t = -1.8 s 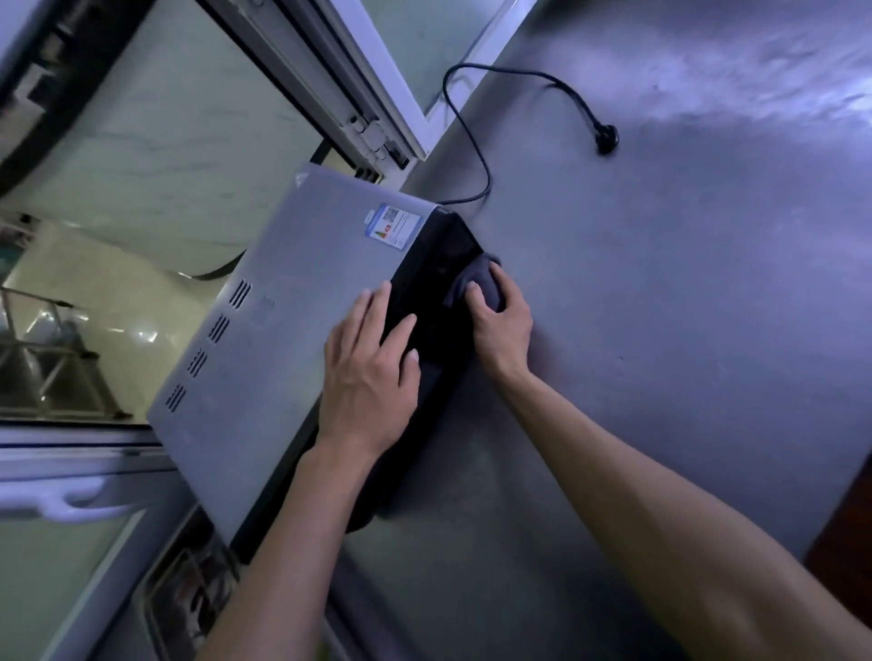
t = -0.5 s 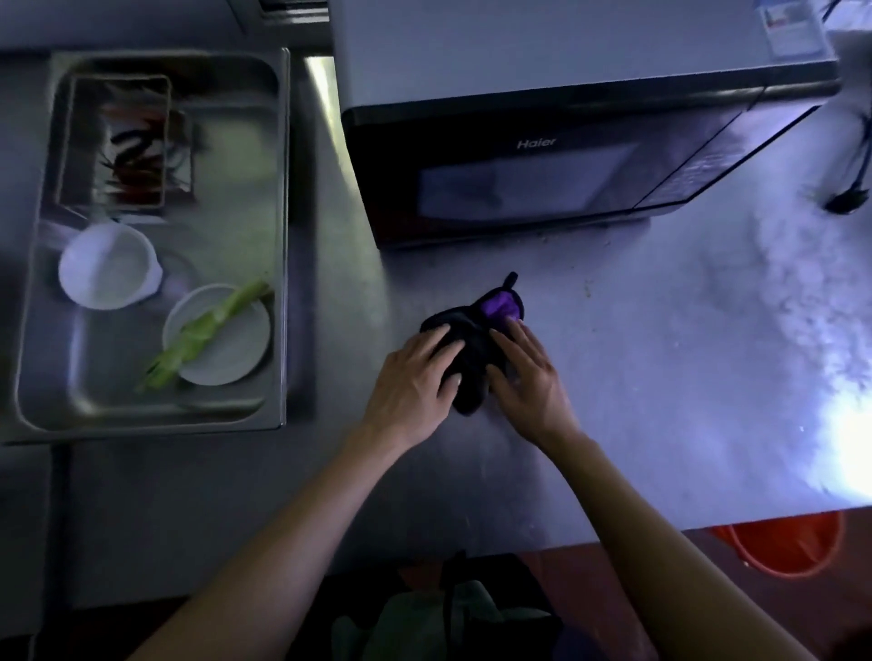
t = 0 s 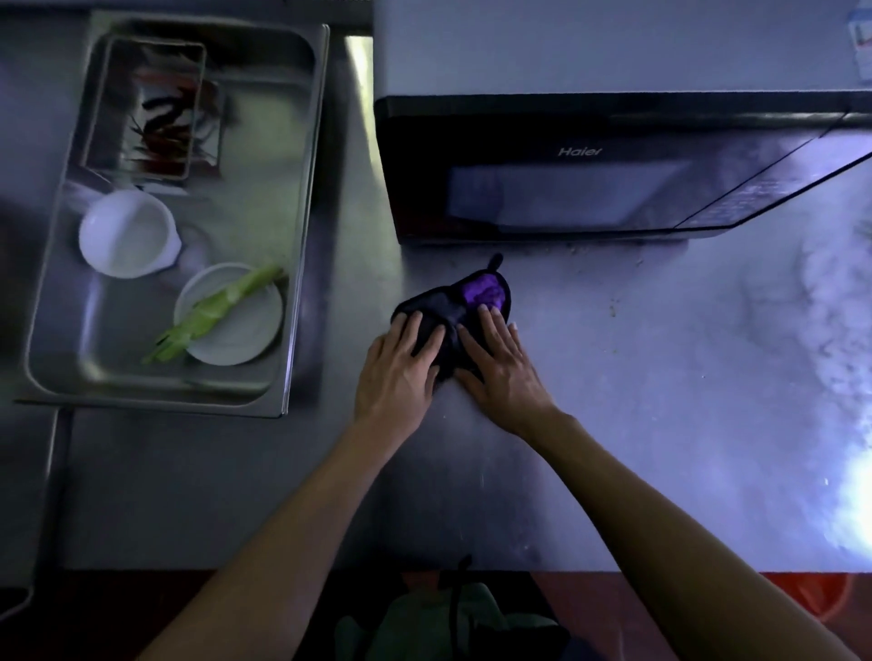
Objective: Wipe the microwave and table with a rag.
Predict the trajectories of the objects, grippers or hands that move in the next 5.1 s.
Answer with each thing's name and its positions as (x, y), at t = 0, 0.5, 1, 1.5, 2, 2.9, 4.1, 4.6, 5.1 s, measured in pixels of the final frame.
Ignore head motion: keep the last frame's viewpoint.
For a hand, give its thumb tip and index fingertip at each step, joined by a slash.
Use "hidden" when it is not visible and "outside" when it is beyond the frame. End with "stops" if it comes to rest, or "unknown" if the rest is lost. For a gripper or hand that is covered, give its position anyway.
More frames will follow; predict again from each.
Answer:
dark gray and purple rag: (454, 313) (399, 257) (417, 258) (488, 267) (603, 269) (676, 264) (416, 380) (426, 395) (657, 415)
left hand: (427, 368)/(428, 326) (378, 288)/(382, 253) (393, 289)/(400, 255) (469, 291)/(467, 263) (588, 283)/(582, 255) (653, 293)/(654, 257) (394, 439)/(392, 398) (425, 457)/(416, 425) (651, 471)/(641, 437)
right hand: (458, 363)/(462, 320) (411, 293)/(417, 257) (431, 293)/(437, 257) (506, 290)/(505, 254) (628, 284)/(625, 248) (690, 299)/(691, 261) (423, 424)/(419, 379) (443, 443)/(438, 405) (664, 454)/(663, 428)

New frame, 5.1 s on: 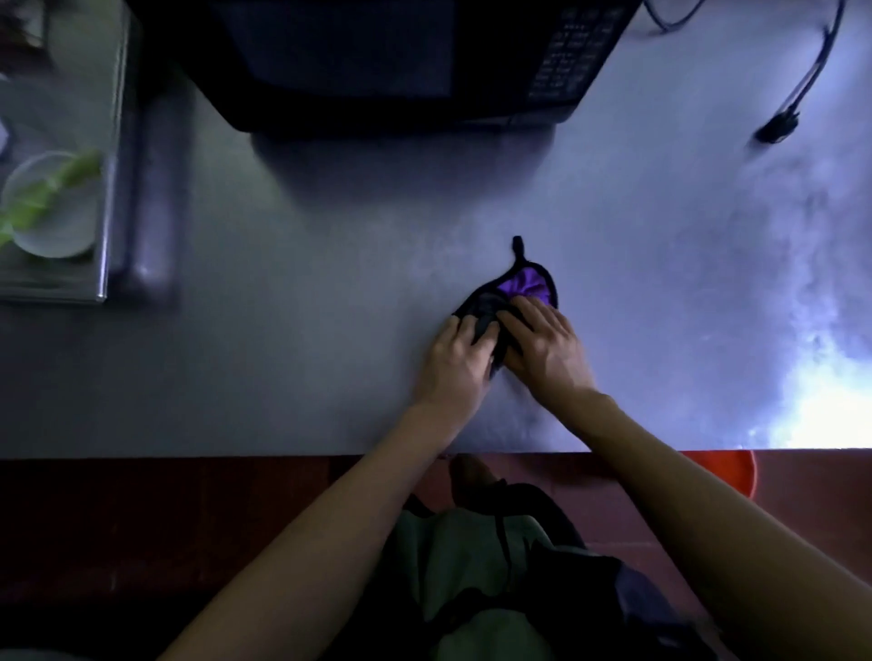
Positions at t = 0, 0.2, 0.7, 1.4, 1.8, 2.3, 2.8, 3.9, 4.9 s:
dark gray and purple rag: (501, 303) (559, 324) (572, 333) (598, 389) (570, 304) (501, 154) (331, 163) (574, 392) outside
left hand: (488, 354)/(486, 326) (542, 370)/(546, 338) (549, 377)/(562, 346) (567, 420)/(581, 396) (531, 327)/(549, 305) (455, 186)/(473, 148) (295, 184)/(301, 143) (551, 459)/(567, 418) outside
right hand: (508, 341)/(510, 317) (560, 364)/(564, 339) (582, 383)/(584, 351) (602, 426)/(601, 401) (566, 338)/(568, 309) (496, 192)/(493, 148) (337, 180)/(328, 142) (587, 455)/(585, 418) outside

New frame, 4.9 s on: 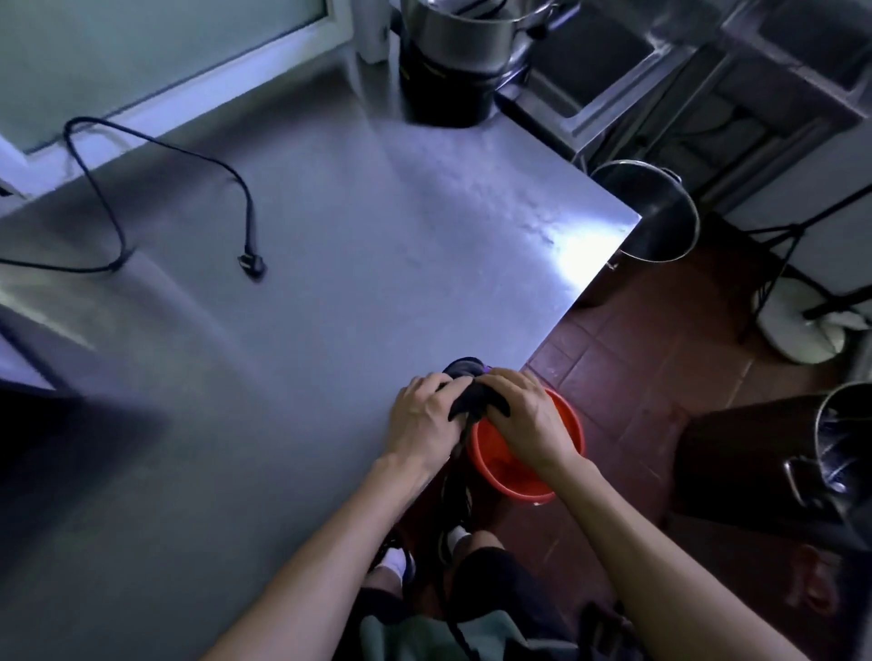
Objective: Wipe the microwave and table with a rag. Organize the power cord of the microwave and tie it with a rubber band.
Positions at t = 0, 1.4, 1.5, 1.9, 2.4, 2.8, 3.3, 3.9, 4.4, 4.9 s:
dark gray and purple rag: (471, 390) (563, 232) (560, 235) (560, 243) stops
black microwave power cord: (79, 121) (79, 121) (79, 121) (79, 121) (79, 121) (79, 121) (79, 121) (79, 121) (73, 61) (78, 47)
left hand: (464, 405)/(470, 373) (561, 252)/(557, 231) (554, 250)/(548, 232) (486, 255)/(477, 244) (278, 339)/(274, 320) (111, 433)/(99, 397) (172, 370)/(165, 347) (248, 265)/(237, 255) (247, 219)/(243, 215) (250, 244)/(256, 234)
right hand: (493, 403)/(482, 378) (581, 246)/(569, 232) (580, 245)/(569, 230) (532, 235)/(524, 236) (353, 305)/(348, 302) (223, 380)/(224, 374) (255, 321)/(255, 315) (297, 247)/(294, 248) (284, 211)/(279, 213) (275, 192)/(267, 186)

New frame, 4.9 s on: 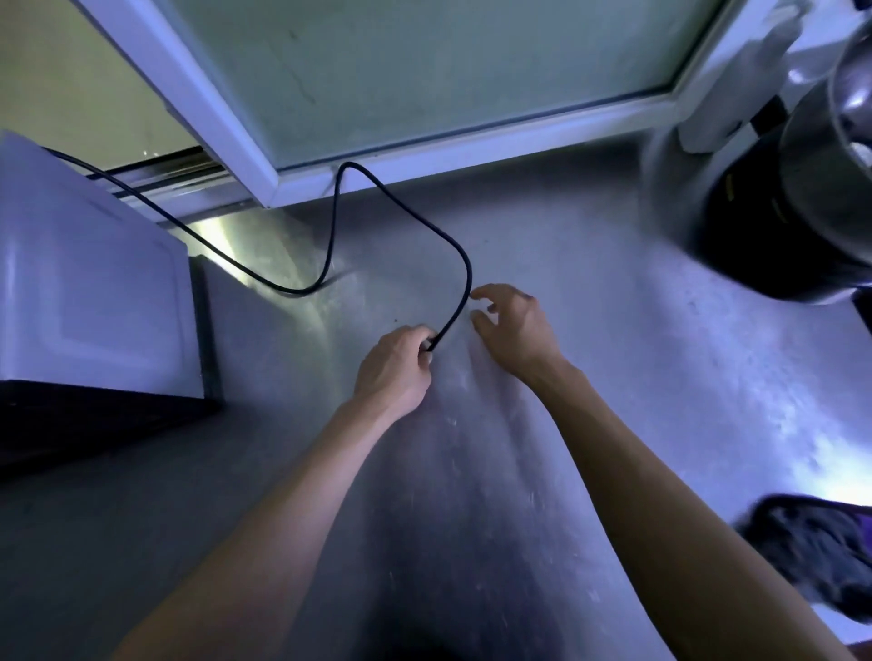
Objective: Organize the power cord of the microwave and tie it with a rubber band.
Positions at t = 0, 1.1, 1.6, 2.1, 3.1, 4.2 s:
black microwave power cord: (347, 165) (275, 310) (286, 301) (370, 278) (274, 110) (342, 210)
left hand: (424, 352)/(436, 344) (244, 579)/(269, 572) (180, 549)/(180, 550) (241, 460)/(239, 451) (333, 443)/(161, 291) (187, 223)/(135, 264)
right hand: (480, 311)/(476, 294) (225, 366)/(252, 324) (158, 397)/(179, 331) (185, 417)/(198, 347) (12, 258)/outside (344, 303)/(262, 280)

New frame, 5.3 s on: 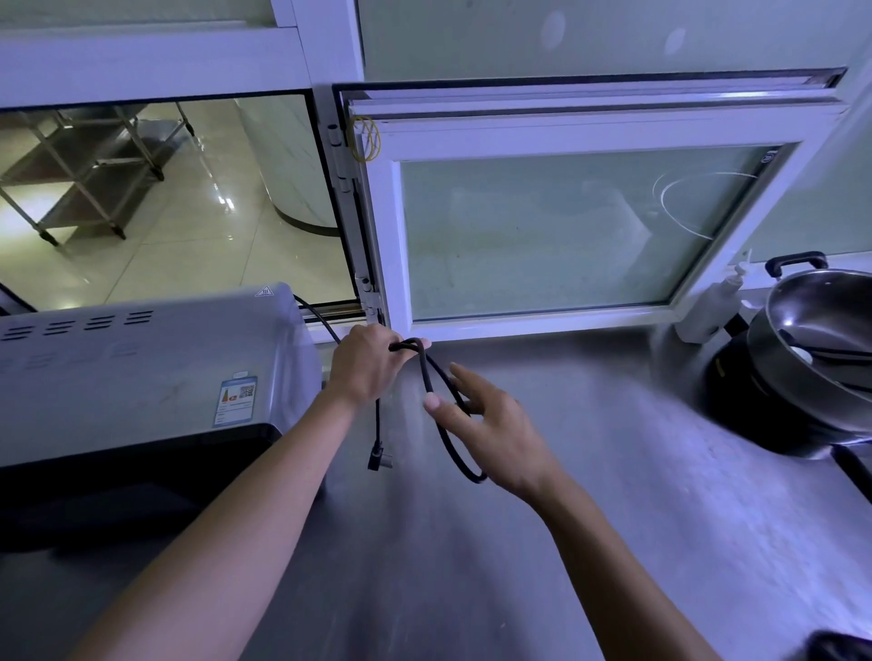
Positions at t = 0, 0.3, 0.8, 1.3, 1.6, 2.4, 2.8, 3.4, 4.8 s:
black microwave power cord: (433, 382) (441, 392) (437, 327) (420, 309) (402, 301) (393, 313) (397, 306) (398, 317) (395, 310)
left hand: (428, 339)/(384, 366) (429, 344)/(388, 369) (407, 344)/(388, 363) (380, 339)/(391, 355) (384, 322)/(398, 335) (382, 313)/(401, 319) (386, 306)/(404, 312) (383, 315)/(411, 316) (370, 331)/(371, 351)
right hand: (423, 403)/(441, 365) (433, 419)/(434, 409) (472, 377)/(463, 350) (462, 355)/(461, 336) (424, 353)/(425, 357) (384, 340)/(377, 350) (384, 331)/(383, 347) (381, 334)/(376, 347) (381, 317)/(381, 327)

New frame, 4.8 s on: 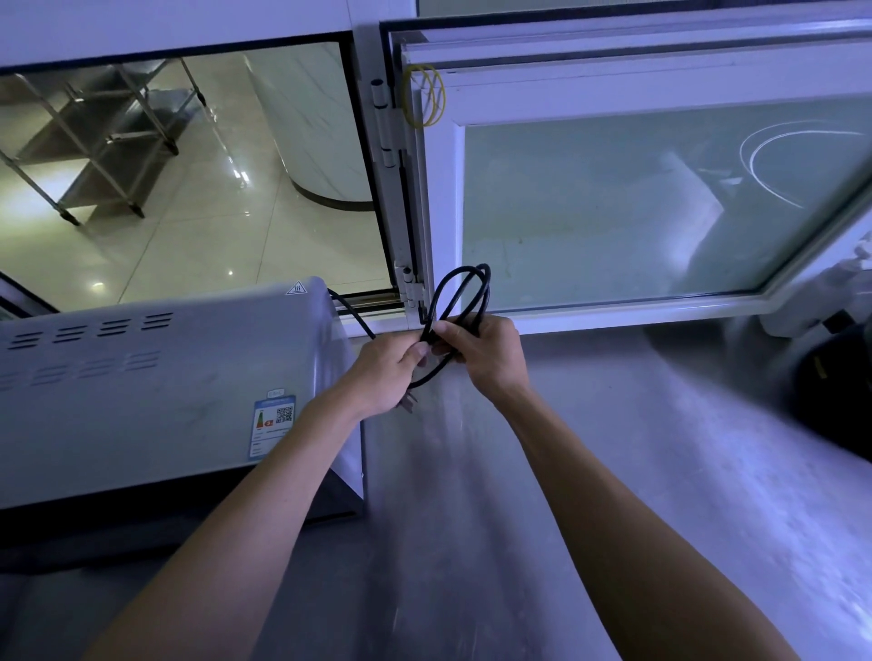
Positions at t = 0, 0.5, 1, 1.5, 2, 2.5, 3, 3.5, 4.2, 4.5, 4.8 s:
black microwave power cord: (454, 313) (438, 314) (431, 312) (434, 295) (426, 293) (420, 294) (443, 287) (409, 252) (365, 193) (364, 188) (373, 198)
left hand: (423, 338)/(426, 363) (412, 346)/(424, 368) (414, 351)/(414, 370) (413, 337)/(424, 361) (410, 336)/(414, 360) (410, 330)/(420, 356) (419, 326)/(427, 347) (394, 304)/(397, 327) (358, 251)/(367, 283) (359, 246)/(367, 280) (366, 257)/(371, 290)
right hand: (437, 323)/(437, 334) (449, 322)/(432, 327) (437, 312)/(440, 289) (433, 298)/(421, 284) (423, 303)/(410, 284) (417, 307)/(400, 279) (440, 297)/(432, 265) (441, 229)/(439, 220) (429, 90)/(428, 104) (435, 100)/(411, 115) (433, 74)/(424, 96)

